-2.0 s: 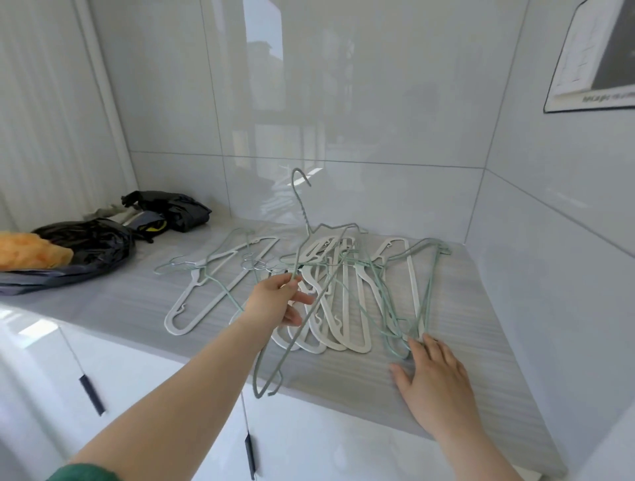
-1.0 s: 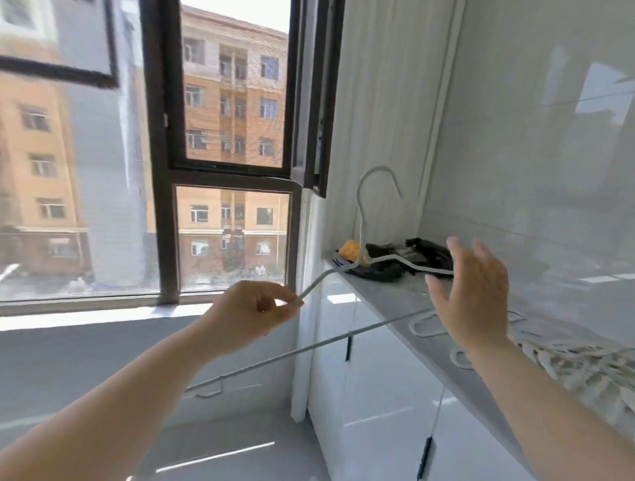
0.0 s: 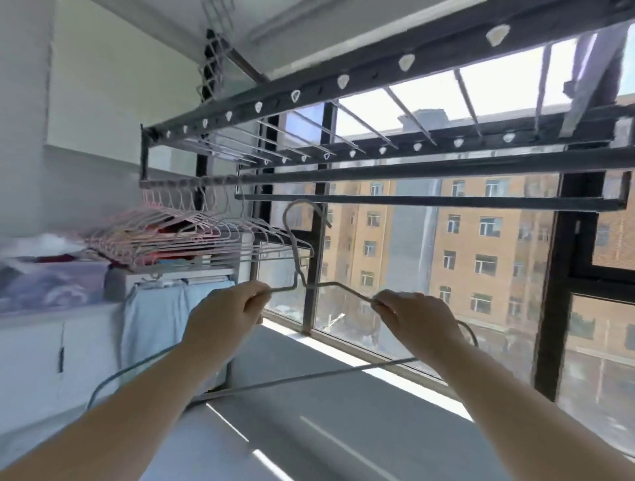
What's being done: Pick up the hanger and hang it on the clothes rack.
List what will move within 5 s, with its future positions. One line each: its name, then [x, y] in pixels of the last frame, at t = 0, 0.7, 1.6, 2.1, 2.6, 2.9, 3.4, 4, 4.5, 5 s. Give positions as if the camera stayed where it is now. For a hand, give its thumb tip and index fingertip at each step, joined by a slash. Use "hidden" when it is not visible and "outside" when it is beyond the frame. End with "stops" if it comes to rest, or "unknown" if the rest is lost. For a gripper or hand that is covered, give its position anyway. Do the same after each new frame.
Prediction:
green wire hanger: [298, 332] [238, 247] [244, 240] [244, 242] stops
left hand: [268, 286]/[272, 286] [219, 213]/[219, 228] [236, 214]/[238, 222] [235, 215]/[236, 213] [273, 237]/[280, 233] [352, 291]/[359, 296] outside unknown
right hand: [370, 293]/[368, 294] [331, 177]/[329, 165] [329, 176]/[331, 171] [330, 183]/[332, 165] [355, 233]/[348, 216] [433, 290]/[432, 285] unknown

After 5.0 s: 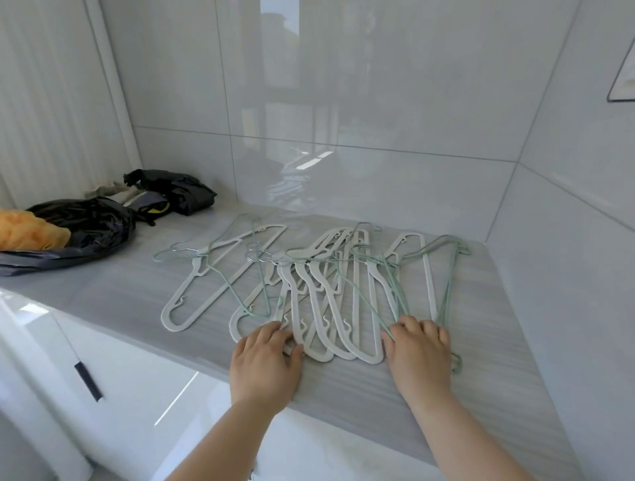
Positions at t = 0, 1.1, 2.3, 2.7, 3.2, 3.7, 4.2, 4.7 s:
green wire hanger: [377, 281] [281, 274] hidden hidden hidden hidden hidden hidden
left hand: [298, 335]/[291, 314] [286, 252]/[288, 227] unknown
right hand: [384, 359]/[394, 356] [340, 403]/[335, 329] unknown

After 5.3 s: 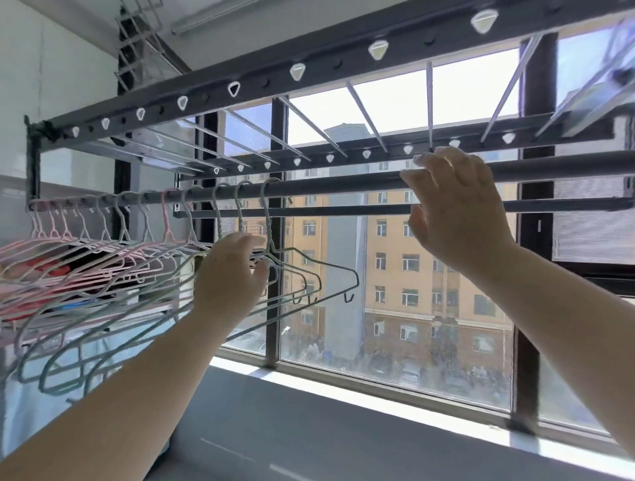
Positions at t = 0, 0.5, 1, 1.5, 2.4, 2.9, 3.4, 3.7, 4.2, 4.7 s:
left hand: [264, 254]/[260, 235] [529, 343]/[548, 353] unknown
right hand: [432, 204]/[423, 181] outside unknown

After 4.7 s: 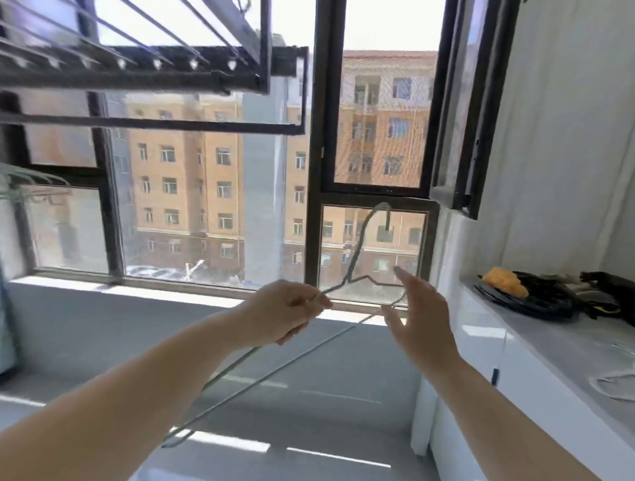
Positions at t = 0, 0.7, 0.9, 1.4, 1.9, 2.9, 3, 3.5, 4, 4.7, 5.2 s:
green wire hanger: [322, 317] outside outside outside outside outside stops
left hand: [322, 301]/[335, 310] outside outside outside outside outside outside [18, 238]/[29, 247] [264, 329]/[271, 341] outside outside
right hand: [383, 305]/[390, 268] outside outside outside outside/[0, 72] outside outside [89, 210]/[103, 196] [394, 382]/[400, 375] outside outside

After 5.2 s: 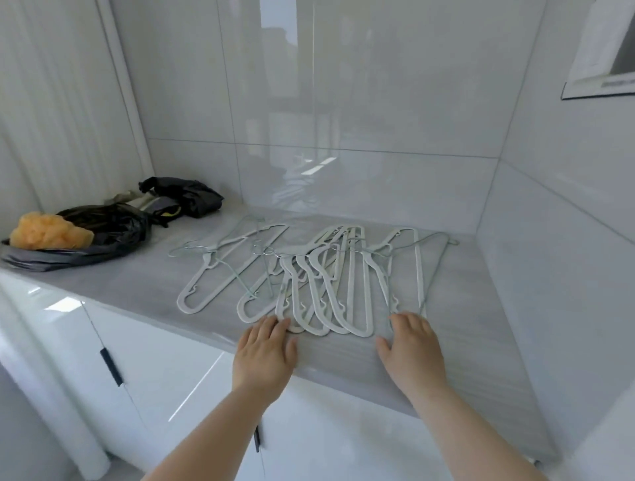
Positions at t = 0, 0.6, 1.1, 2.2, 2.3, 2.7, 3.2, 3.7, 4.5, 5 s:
green wire hanger: [412, 273] [420, 273] [428, 251] hidden hidden hidden hidden hidden hidden hidden
right hand: [378, 332]/[390, 315] [419, 301]/[413, 303] [459, 281]/[459, 289] outside outside unknown

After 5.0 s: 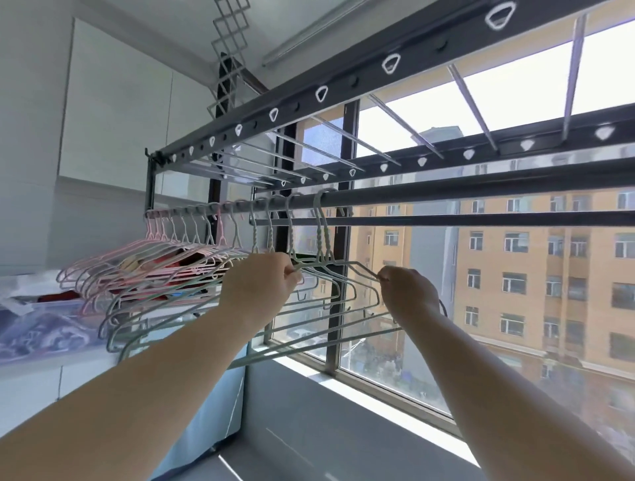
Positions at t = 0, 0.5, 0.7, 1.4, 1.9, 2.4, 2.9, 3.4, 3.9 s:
green wire hanger: [322, 303] [307, 306] [307, 306] hidden hidden hidden hidden hidden hidden
left hand: [303, 264]/[292, 268] [325, 257]/[325, 252] [400, 316]/[410, 317] unknown
right hand: [395, 275]/[380, 276] [426, 300]/[418, 285] [493, 362]/[480, 351] unknown

